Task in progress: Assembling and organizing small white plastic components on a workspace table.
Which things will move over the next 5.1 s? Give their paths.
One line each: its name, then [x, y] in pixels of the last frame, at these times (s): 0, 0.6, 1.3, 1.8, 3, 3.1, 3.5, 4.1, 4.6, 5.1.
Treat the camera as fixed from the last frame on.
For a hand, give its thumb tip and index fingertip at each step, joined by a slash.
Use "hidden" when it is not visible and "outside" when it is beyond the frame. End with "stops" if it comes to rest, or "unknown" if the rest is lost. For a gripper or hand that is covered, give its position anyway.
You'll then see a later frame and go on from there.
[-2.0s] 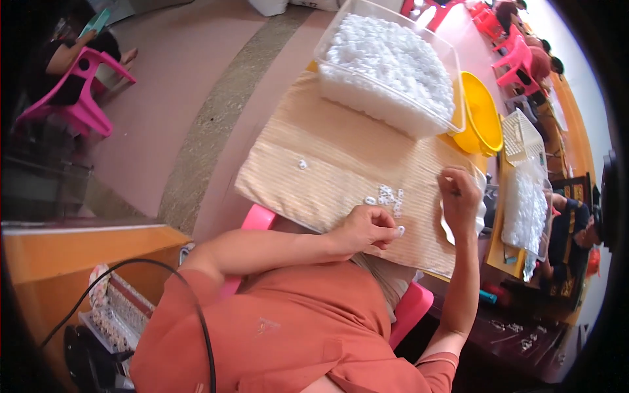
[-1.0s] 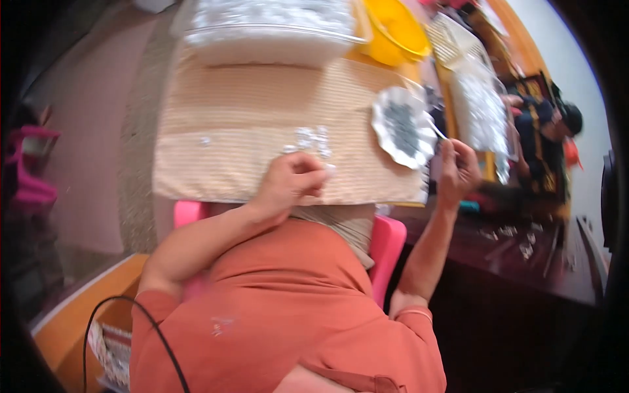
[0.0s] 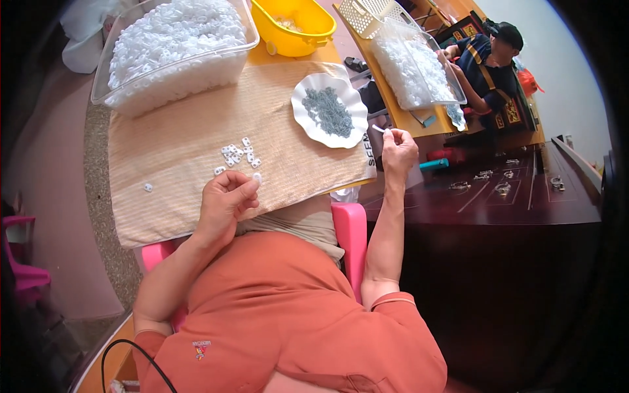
thin white stick: [379, 130] [322, 64] hidden hidden hidden hidden hidden hidden hidden hidden
thin black pointed tool: hidden hidden hidden [289, 159] [287, 167] [287, 168] [286, 172] [283, 178] [283, 174] [285, 168]
right hand: [388, 129]/[392, 131] [340, 61]/[341, 60] [305, 122]/[293, 121] [290, 176]/[279, 145] [284, 169]/[277, 164] [283, 172]/[276, 165] [280, 177]/[275, 169] [271, 182]/[271, 171] [272, 177]/[269, 170] [272, 174]/[267, 173]

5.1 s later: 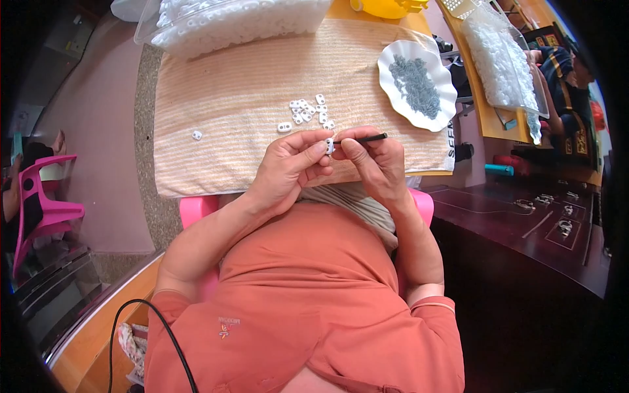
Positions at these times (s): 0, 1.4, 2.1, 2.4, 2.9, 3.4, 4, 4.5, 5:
thin black pointed tool: [362, 140] [363, 140] [360, 144] [361, 142] [364, 137] [365, 142] [360, 155] stops
right hand: [346, 143]/[340, 140] [351, 143]/[342, 140] [339, 148]/[338, 142] [340, 147]/[340, 143] [342, 146]/[340, 143] [335, 152]/[339, 146] [334, 157]/[337, 150] stops

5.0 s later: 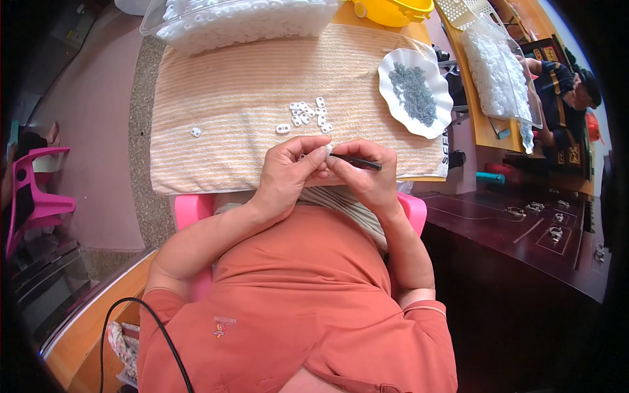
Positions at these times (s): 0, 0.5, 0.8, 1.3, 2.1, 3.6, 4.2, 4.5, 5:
thin black pointed tool: [356, 160] [356, 161] [356, 161] [361, 162] [365, 159] [359, 149] [358, 151] [376, 95] [394, 33]
right hand: [331, 160]/[334, 152] [334, 159]/[334, 152] [335, 159]/[334, 152] [336, 164]/[337, 156] [344, 166]/[346, 157] [351, 112]/[354, 107] [359, 164]/[357, 144] [394, 113]/[391, 105] [404, 37]/[402, 34]

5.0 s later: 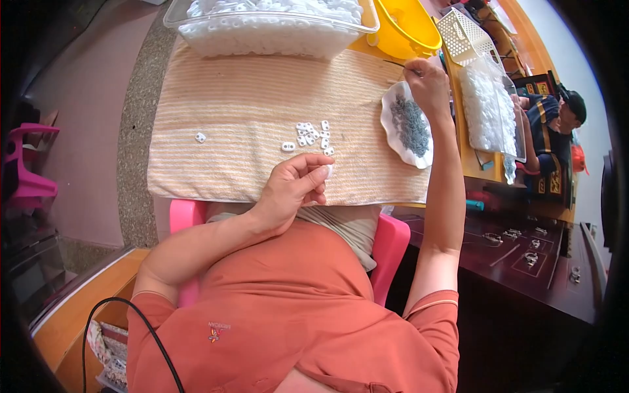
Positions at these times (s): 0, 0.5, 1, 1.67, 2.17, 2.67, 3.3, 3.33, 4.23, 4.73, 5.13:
white plastic two-hole housing: [328, 171] [330, 171] [330, 169] [330, 167] [330, 171] [338, 168] [314, 163] [316, 163] [335, 154] stops
right hand: [409, 70]/[408, 67] [378, 99]/[378, 92] [348, 137]/[347, 131] [356, 146]/[352, 140] [356, 164]/[354, 158] [372, 161]/[370, 155] [362, 171]/[365, 165] [356, 174]/[361, 168] [366, 172]/[368, 166] [370, 164]/[370, 160] [370, 162]/[368, 157]

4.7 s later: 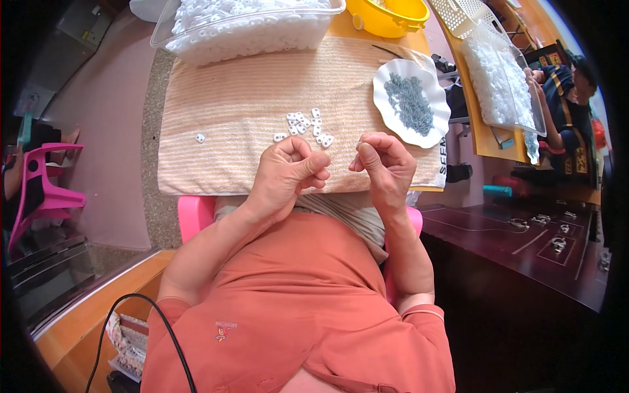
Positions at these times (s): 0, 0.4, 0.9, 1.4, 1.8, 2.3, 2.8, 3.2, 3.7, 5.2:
left hand: [321, 156]/[313, 158] [321, 152]/[320, 153] [319, 155]/[322, 154] [325, 162]/[329, 159] [323, 161]/[327, 157] [319, 155]/[324, 148] [318, 159]/[323, 150] [318, 157]/[325, 150] [318, 157]/[324, 150] [315, 155]/[319, 151]
right hand: [363, 146]/[362, 142] [362, 144]/[361, 139] [346, 158]/[346, 152] [335, 169]/[336, 166] [334, 168]/[333, 165] [340, 156]/[337, 152] [338, 157]/[335, 153] [339, 156]/[336, 153] [337, 155]/[334, 155] [341, 154]/[336, 148]

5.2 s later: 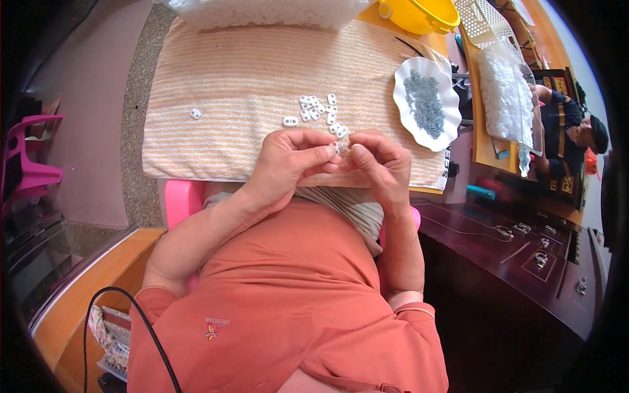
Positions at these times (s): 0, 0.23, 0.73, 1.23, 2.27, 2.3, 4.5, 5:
white plastic two-ring insert: [335, 148] [330, 141] [329, 136] [327, 137] [329, 139] [328, 138] [332, 144] [332, 145]
left hand: [329, 147]/[333, 142] [323, 141]/[328, 135] [322, 137]/[327, 131] [320, 137]/[325, 130] [321, 139]/[326, 131] [321, 139]/[326, 131] [325, 145]/[330, 137] [326, 145]/[329, 138]
right hand: [355, 148]/[350, 141] [354, 138]/[355, 128] [342, 140]/[349, 130] [344, 140]/[345, 130] [344, 149]/[339, 131] [345, 149]/[340, 130] [347, 152]/[342, 133] [350, 151]/[346, 130]

